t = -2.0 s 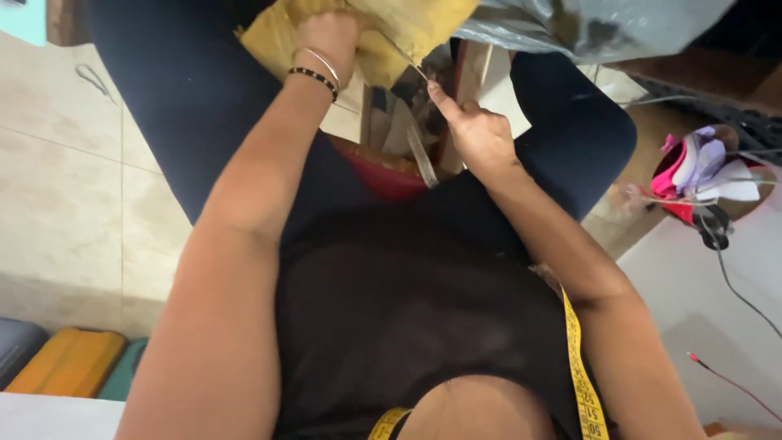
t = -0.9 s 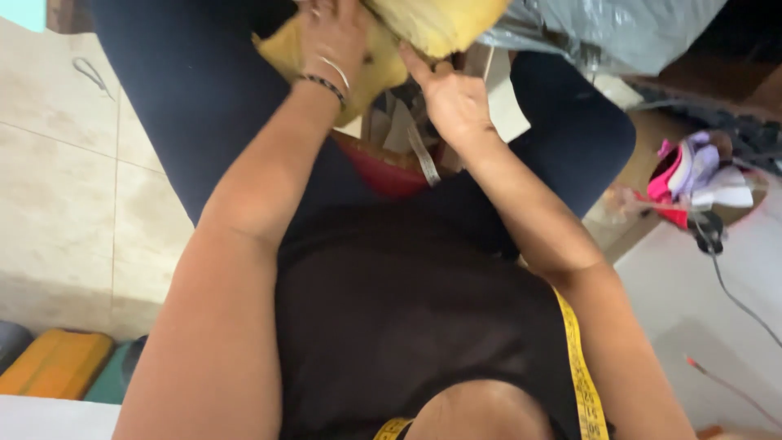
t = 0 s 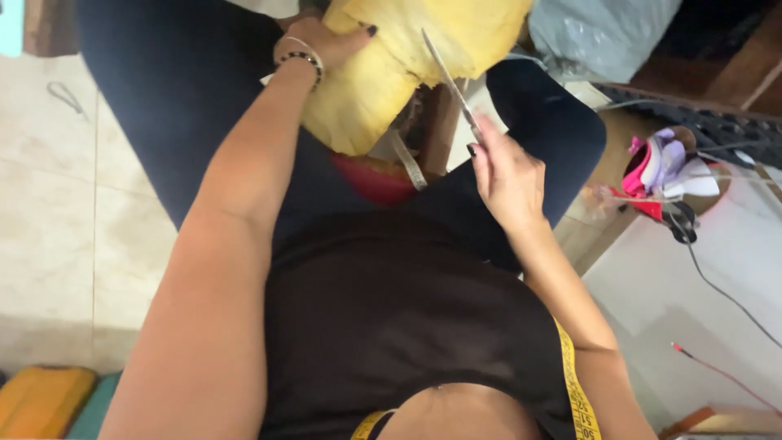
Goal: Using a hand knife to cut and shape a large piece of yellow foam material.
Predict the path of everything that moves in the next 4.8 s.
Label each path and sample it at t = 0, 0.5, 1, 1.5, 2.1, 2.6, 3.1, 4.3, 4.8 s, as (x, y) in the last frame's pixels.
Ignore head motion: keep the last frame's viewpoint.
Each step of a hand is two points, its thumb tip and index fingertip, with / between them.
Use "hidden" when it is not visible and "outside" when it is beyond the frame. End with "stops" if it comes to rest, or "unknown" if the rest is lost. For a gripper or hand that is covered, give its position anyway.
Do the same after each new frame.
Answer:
large yellow foam block: (409, 49) (485, 41) (441, 65) (451, 53) outside outside outside outside outside
metal hand knife: (455, 88) (605, 70) (500, 87) (517, 73) (578, 4) outside (410, 0) outside outside
left hand: (372, 31)/(332, 31) (451, 9)/outside (404, 91)/(380, 88) (401, 78)/(396, 85) outside outside outside (386, 13)/outside (391, 2)/outside
right hand: (479, 146)/(486, 114) (577, 102)/(602, 81) (484, 108)/(495, 106) (499, 97)/(504, 74) (530, 33)/outside (515, 52)/outside (445, 67)/(426, 26) outside outside

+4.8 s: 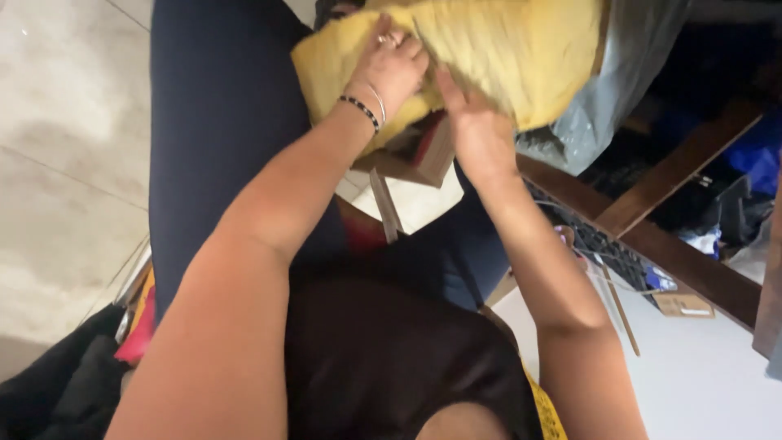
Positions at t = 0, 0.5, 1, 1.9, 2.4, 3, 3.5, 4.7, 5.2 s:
large yellow foam block: (470, 51) (463, 45) (451, 55) (450, 56) (444, 63) (439, 55) (442, 54) (465, 69) (448, 62)
metal hand knife: (430, 55) (437, 73) (449, 118) (450, 61) (437, 118) (420, 45) (437, 144) (445, 126) (407, 58)
left hand: (415, 78)/(418, 59) (411, 67)/(408, 38) (408, 50)/(404, 34) (403, 80)/(424, 73) (387, 62)/(403, 63) (378, 79)/(387, 76) (375, 86)/(384, 85) (418, 57)/(405, 23) (378, 42)/(343, 34)
right hand: (466, 102)/(442, 60) (459, 118)/(445, 76) (457, 159)/(456, 131) (457, 108)/(461, 77) (459, 182)/(447, 142) (442, 114)/(430, 63) (457, 205)/(451, 170) (457, 190)/(458, 152) (437, 123)/(427, 85)

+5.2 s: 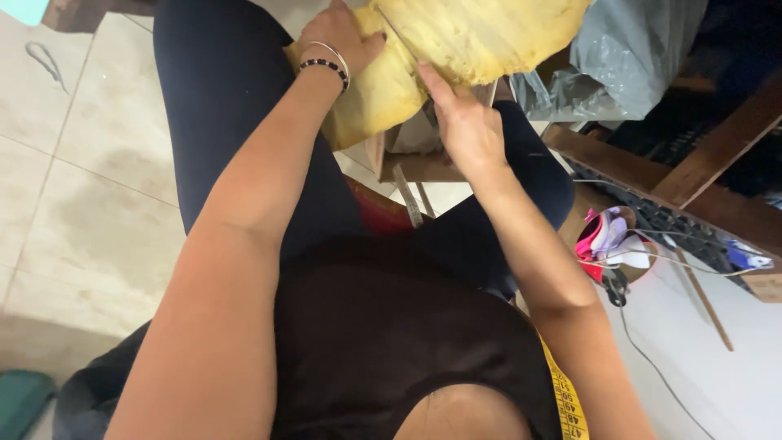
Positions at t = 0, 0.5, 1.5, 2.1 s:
large yellow foam block: (452, 43) (474, 39) (448, 53) (437, 55)
metal hand knife: (402, 42) (378, 19) (444, 126) (459, 123)
left hand: (380, 34)/(349, 34) (373, 40)/(368, 33) (386, 42)/outside (383, 87)/(390, 90)
right hand: (441, 102)/(424, 65) (411, 54)/(387, 19) (465, 173)/(456, 141) (476, 171)/(467, 139)

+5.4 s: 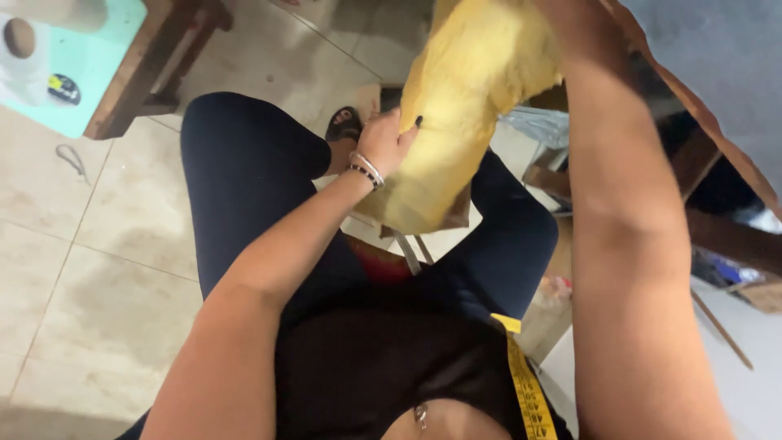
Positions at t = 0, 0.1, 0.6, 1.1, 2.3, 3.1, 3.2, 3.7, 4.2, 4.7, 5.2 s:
large yellow foam block: (470, 92) (468, 76) (469, 97) (492, 103) (468, 116) (463, 130) stops
metal hand knife: hidden hidden hidden (443, 112) (428, 157) hidden hidden hidden (560, 222) (562, 217) (582, 218)
small yellow foam piece: hidden hidden hidden hidden (371, 183) (396, 179) (413, 206) (427, 181) (490, 199) (422, 200) (416, 206)
left hand: (416, 127)/(403, 126) (403, 115)/(394, 101) (434, 94)/(409, 89) (421, 106)/(401, 113) (388, 131)/(388, 118) (387, 203)/(399, 191) (391, 215)/(403, 202) (391, 199)/(387, 170) (463, 218)/(469, 189) (396, 250)/(421, 215) (461, 168)/(461, 172)

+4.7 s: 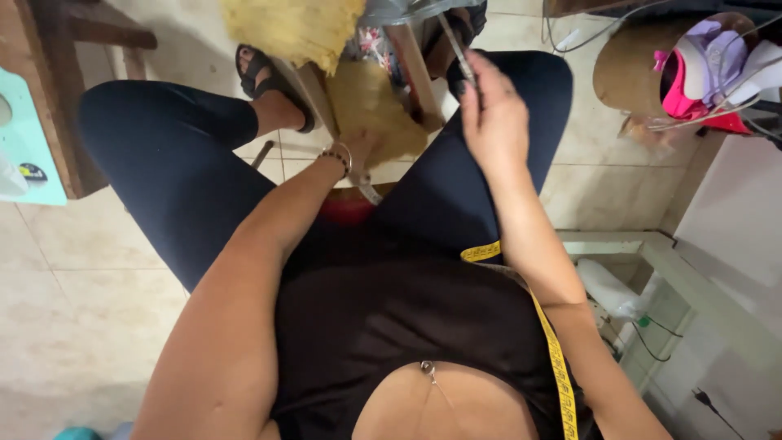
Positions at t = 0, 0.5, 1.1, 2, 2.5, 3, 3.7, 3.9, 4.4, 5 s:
large yellow foam block: (293, 27) (293, 27) outside outside outside outside outside outside outside outside
metal hand knife: (458, 51) (481, 38) outside hidden hidden outside outside outside outside outside
left hand: (366, 179)/(380, 129) (330, 59)/(333, 64) outside (300, 11)/outside outside outside outside outside outside outside
right hand: (470, 86)/(469, 54) (485, 92)/(489, 68) outside outside outside outside outside outside outside outside

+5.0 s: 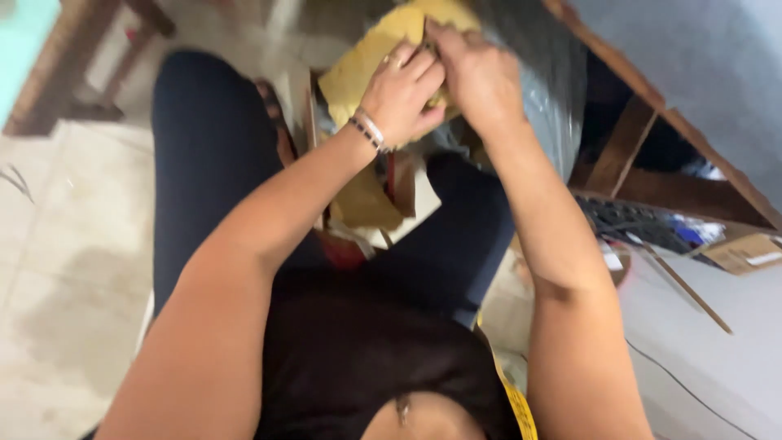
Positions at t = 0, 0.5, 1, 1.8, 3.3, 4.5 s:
large yellow foam block: (393, 59) (408, 59) (415, 69) (423, 71) (404, 75) (406, 93)
metal hand knife: (428, 27) (435, 41) (442, 55) (460, 81) (431, 73) (453, 100)
left hand: (442, 101)/(438, 73) (447, 106)/(442, 82) (444, 98)/(434, 87) (420, 61)/(414, 63) (399, 67)/(393, 81) (405, 91)/(390, 103)
right hand: (441, 61)/(434, 21) (450, 75)/(444, 39) (464, 89)/(453, 62) (480, 119)/(469, 94) (466, 120)/(460, 99) (484, 152)/(479, 135)

